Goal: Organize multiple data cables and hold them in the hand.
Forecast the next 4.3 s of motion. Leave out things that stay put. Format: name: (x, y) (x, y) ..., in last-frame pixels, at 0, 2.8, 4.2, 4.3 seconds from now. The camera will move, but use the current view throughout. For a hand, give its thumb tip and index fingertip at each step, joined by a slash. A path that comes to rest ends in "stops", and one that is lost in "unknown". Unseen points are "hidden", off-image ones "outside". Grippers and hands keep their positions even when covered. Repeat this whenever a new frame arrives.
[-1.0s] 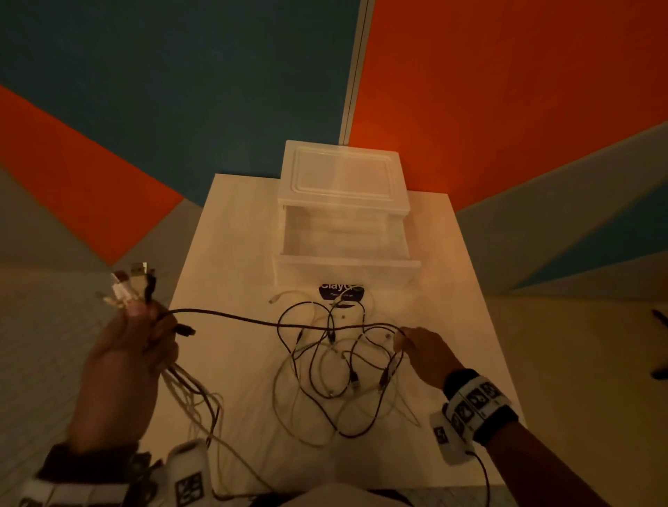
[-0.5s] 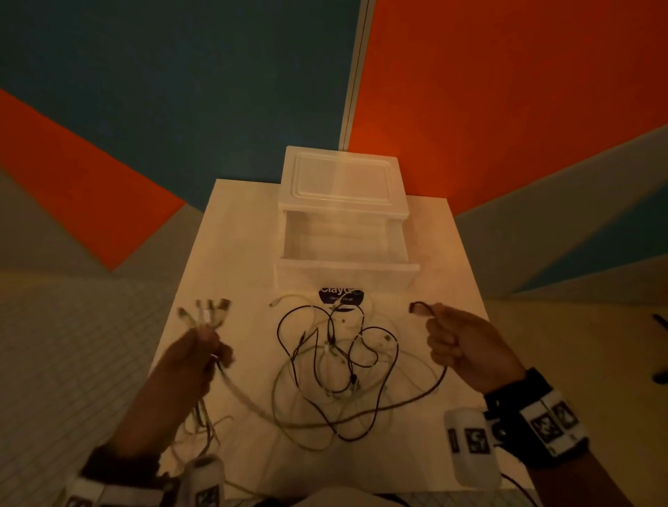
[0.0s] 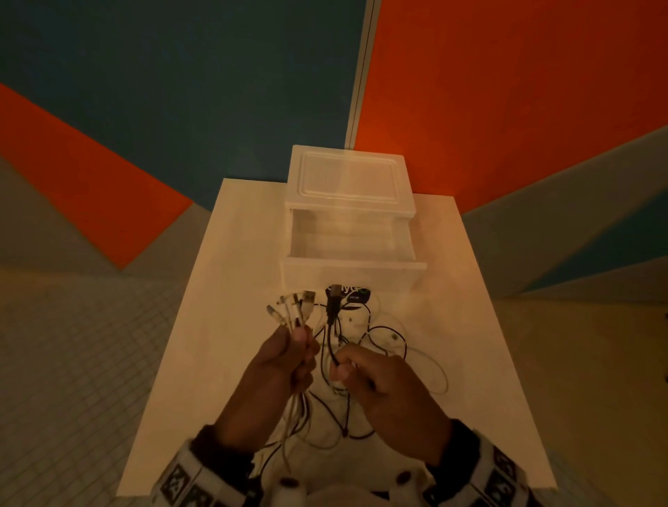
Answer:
bundle of black and white data cables: (296, 337) (250, 324) (244, 343) (246, 343)
left hand: (303, 333)/(313, 344) (245, 308)/(254, 329) (241, 328)/(249, 348) (241, 327)/(251, 348)
right hand: (338, 366)/(338, 386) outside/(284, 500) (392, 328)/(396, 319) (389, 330)/(391, 320)

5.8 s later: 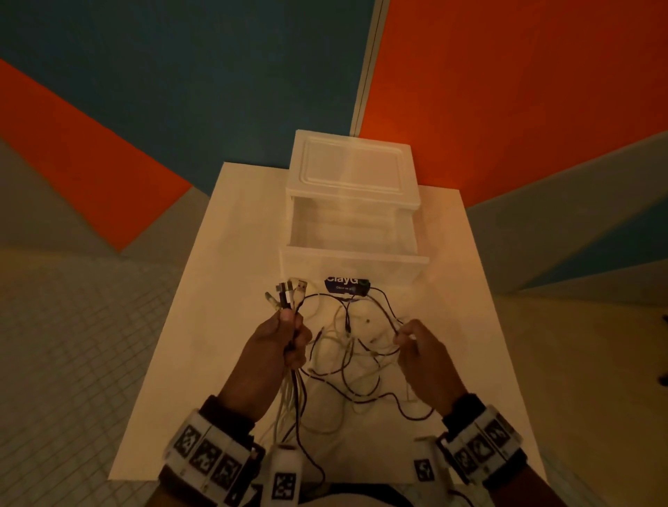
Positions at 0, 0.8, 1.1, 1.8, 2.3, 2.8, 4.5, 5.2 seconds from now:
bundle of black and white data cables: (290, 329) (291, 330) (302, 328) (311, 326) (313, 327) (210, 300) (212, 325) (270, 354)
black data cable: (381, 395) (385, 391) (341, 330) (326, 346) (329, 348) (316, 363) (344, 416) hidden
left hand: (289, 309)/(300, 329) (290, 312)/(302, 329) (301, 313)/(317, 322) (305, 308)/(331, 314) (314, 309)/(325, 331) (209, 282)/(217, 299) (209, 301)/(223, 327) (273, 330)/(282, 364)
right hand: (400, 333)/(397, 344) (385, 327)/(369, 335) (345, 332)/(337, 338) (333, 348)/(322, 350) (326, 348)/(328, 363) (380, 362)/(380, 379) (477, 498)/outside unknown

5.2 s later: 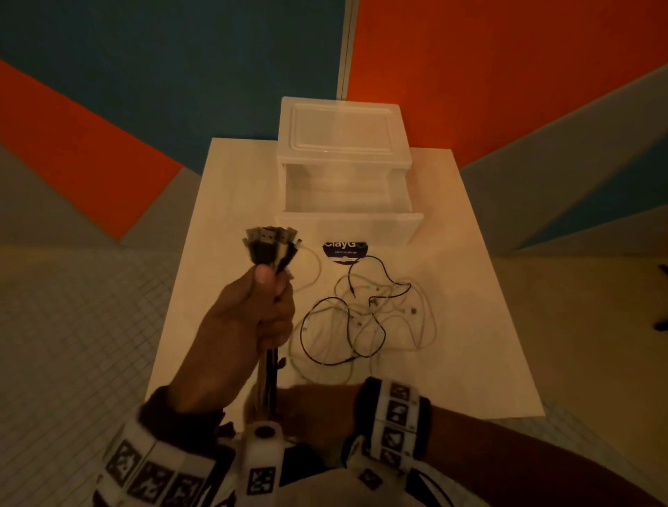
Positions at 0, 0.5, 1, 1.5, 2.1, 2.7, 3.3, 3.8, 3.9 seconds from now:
bundle of black and white data cables: (270, 287) (243, 289) (224, 268) (230, 270) (241, 253) (297, 264) (297, 261) (237, 253) (270, 261)
white USB cable: (417, 316) (417, 316) (417, 316) (399, 299) (445, 191) (311, 231) (313, 250) (350, 255) (335, 248)
left hand: (271, 264)/(283, 298) (241, 263)/(254, 294) (214, 247)/(233, 274) (220, 251)/(239, 278) (233, 231)/(248, 259) (305, 253)/(321, 245) (293, 245)/(316, 245) (232, 234)/(243, 250) (269, 238)/(285, 254)

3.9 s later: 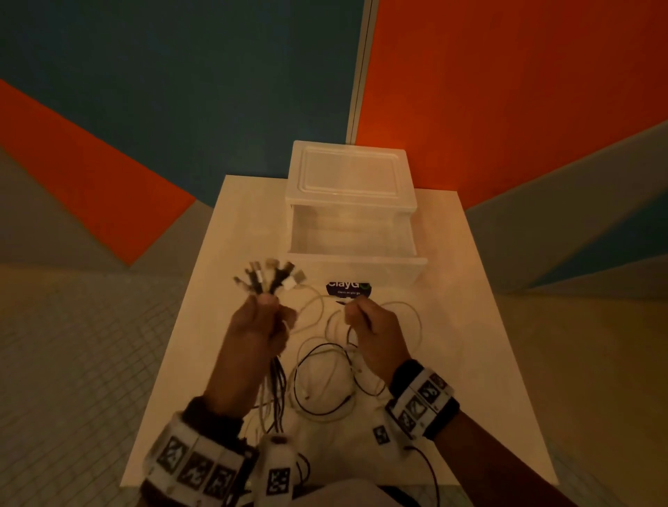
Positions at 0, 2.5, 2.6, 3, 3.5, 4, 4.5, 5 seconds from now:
bundle of black and white data cables: (269, 316) (247, 352) (269, 359) (247, 362) (245, 365) (245, 360) (237, 358) (256, 347)
thin black cable: (339, 371) (339, 371) (339, 371) (339, 371) (339, 371) (339, 371) (339, 371) (336, 347)
white USB cable: (334, 308) (264, 352) (288, 368) (247, 372) (247, 344) (252, 324) (243, 315) (259, 313)
pale grey data cable: (311, 397) (311, 397) (311, 397) (311, 397) (311, 397) (311, 397) (311, 397) (316, 356)
thin white data cable: hidden (337, 323) (337, 323) (337, 323) (337, 323) (337, 323) (337, 323) (339, 302)
left hand: (269, 292)/(284, 308) (250, 333)/(253, 355) (271, 346)/(277, 362) (246, 354)/(250, 370) (248, 353)/(254, 360) (248, 348)/(256, 354) (240, 350)/(248, 354) (258, 336)/(262, 342)

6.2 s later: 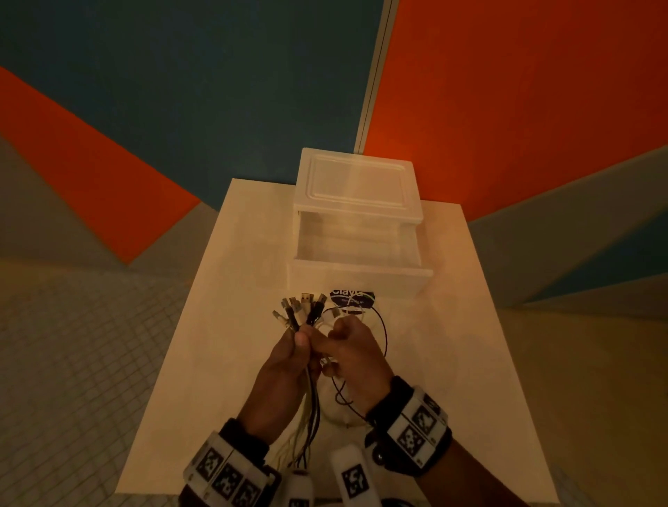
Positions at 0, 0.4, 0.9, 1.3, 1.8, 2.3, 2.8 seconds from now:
bundle of black and white data cables: (305, 342) (298, 338) (260, 329) (234, 322) (303, 335) (270, 317) (277, 316)
thin black cable: (344, 389) (367, 344) (371, 375) (371, 397) (357, 420) (364, 390) (365, 366)
pale grey data cable: (326, 361) (323, 366) (328, 367) (325, 351) (321, 362) (318, 336) (331, 351)
thin white data cable: hidden hidden (359, 327) (379, 335) (394, 335) (424, 336) (424, 336)
left hand: (310, 335)/(323, 334) (294, 323)/(317, 340) (251, 306)/(267, 326) (226, 301)/(240, 322) (300, 312)/(321, 328) (259, 294)/(278, 316) (279, 292)/(289, 320)
right hand: (303, 326)/(333, 332) (319, 340)/(329, 350) (354, 364)/(359, 383) (365, 346)/(360, 359) (339, 350)/(329, 358) (362, 364)/(353, 369) (373, 349)/(364, 335)

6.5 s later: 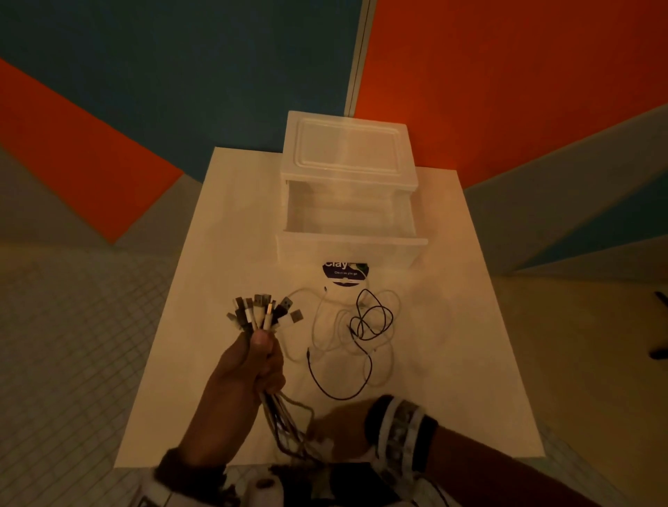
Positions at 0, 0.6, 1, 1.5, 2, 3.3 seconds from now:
bundle of black and white data cables: hidden (279, 327) (276, 322) (283, 310) (239, 297) (221, 294)
thin black cable: (360, 335) (360, 335) (360, 335) (360, 335) (401, 306) (384, 331)
thin white data cable: (339, 319) (348, 291) (359, 273) (310, 336) (317, 312) (301, 293)

